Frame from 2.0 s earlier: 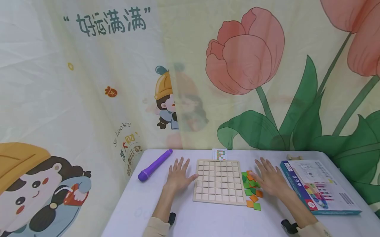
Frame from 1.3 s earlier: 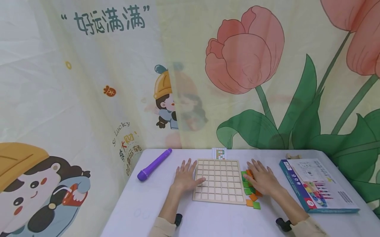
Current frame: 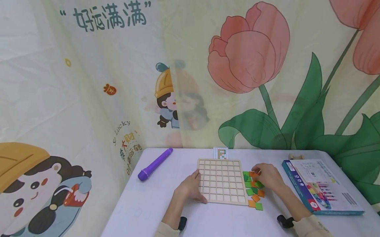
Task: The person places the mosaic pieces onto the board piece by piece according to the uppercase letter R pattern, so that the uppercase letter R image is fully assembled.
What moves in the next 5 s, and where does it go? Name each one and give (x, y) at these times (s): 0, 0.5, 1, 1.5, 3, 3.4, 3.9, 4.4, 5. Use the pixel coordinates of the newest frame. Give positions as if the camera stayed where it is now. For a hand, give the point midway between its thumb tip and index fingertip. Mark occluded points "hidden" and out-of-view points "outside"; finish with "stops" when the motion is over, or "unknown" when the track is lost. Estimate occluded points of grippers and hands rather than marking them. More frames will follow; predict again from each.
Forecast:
orange square tile: (254, 174) (249, 171) (239, 169) (229, 166) (213, 167) stops
right hand: (253, 176) (246, 170) (238, 166) (229, 163) (212, 165) (218, 164) (230, 162) (243, 166) (246, 172)

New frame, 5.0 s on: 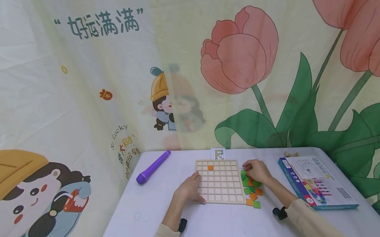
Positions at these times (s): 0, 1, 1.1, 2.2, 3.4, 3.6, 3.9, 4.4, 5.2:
light green square tile: (247, 172) (233, 168) (231, 167) (216, 167) stops
right hand: (243, 171) (233, 164) (232, 164) (216, 164) (220, 161) (224, 160) (233, 159) (244, 165) (250, 172)

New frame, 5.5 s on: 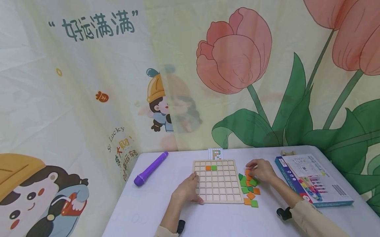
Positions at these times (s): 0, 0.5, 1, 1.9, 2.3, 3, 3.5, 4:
orange square tile: (248, 172) (243, 169) (232, 167) (220, 167) stops
right hand: (247, 171) (242, 165) (232, 164) (219, 164) (219, 165) (225, 163) (235, 168) (240, 176)

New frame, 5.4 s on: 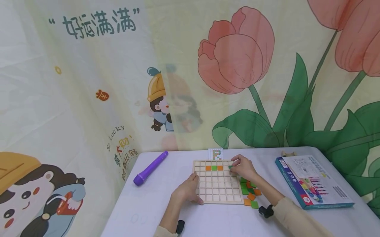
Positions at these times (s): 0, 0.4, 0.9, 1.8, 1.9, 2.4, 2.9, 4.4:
light green square tile: hidden hidden hidden hidden hidden (244, 185) (244, 185) (232, 173)
right hand: (230, 165) (227, 164) (226, 163) (225, 165) (226, 164) (233, 165) (240, 173) (232, 170)

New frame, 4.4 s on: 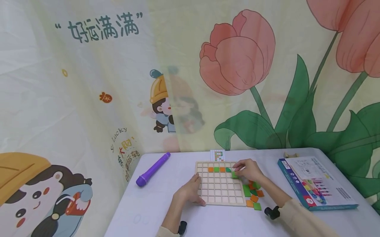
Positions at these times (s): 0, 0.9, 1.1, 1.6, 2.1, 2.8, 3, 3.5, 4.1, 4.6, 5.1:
right hand: (234, 171) (229, 172) (229, 172) (231, 172) (231, 172) (241, 172) (244, 174) (250, 181) (252, 186) (251, 194) (249, 190)

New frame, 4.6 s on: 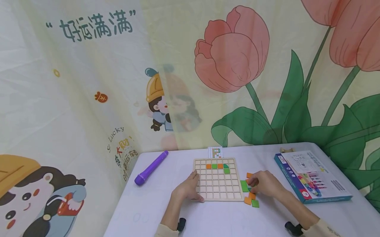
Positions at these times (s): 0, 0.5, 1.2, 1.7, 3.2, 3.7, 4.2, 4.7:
dark green quarter-circle tile: (250, 187) (249, 183) (241, 174) (234, 175) (227, 176) stops
right hand: (248, 189) (247, 185) (241, 172) (235, 171) (228, 173) (236, 170) (245, 172) (248, 175)

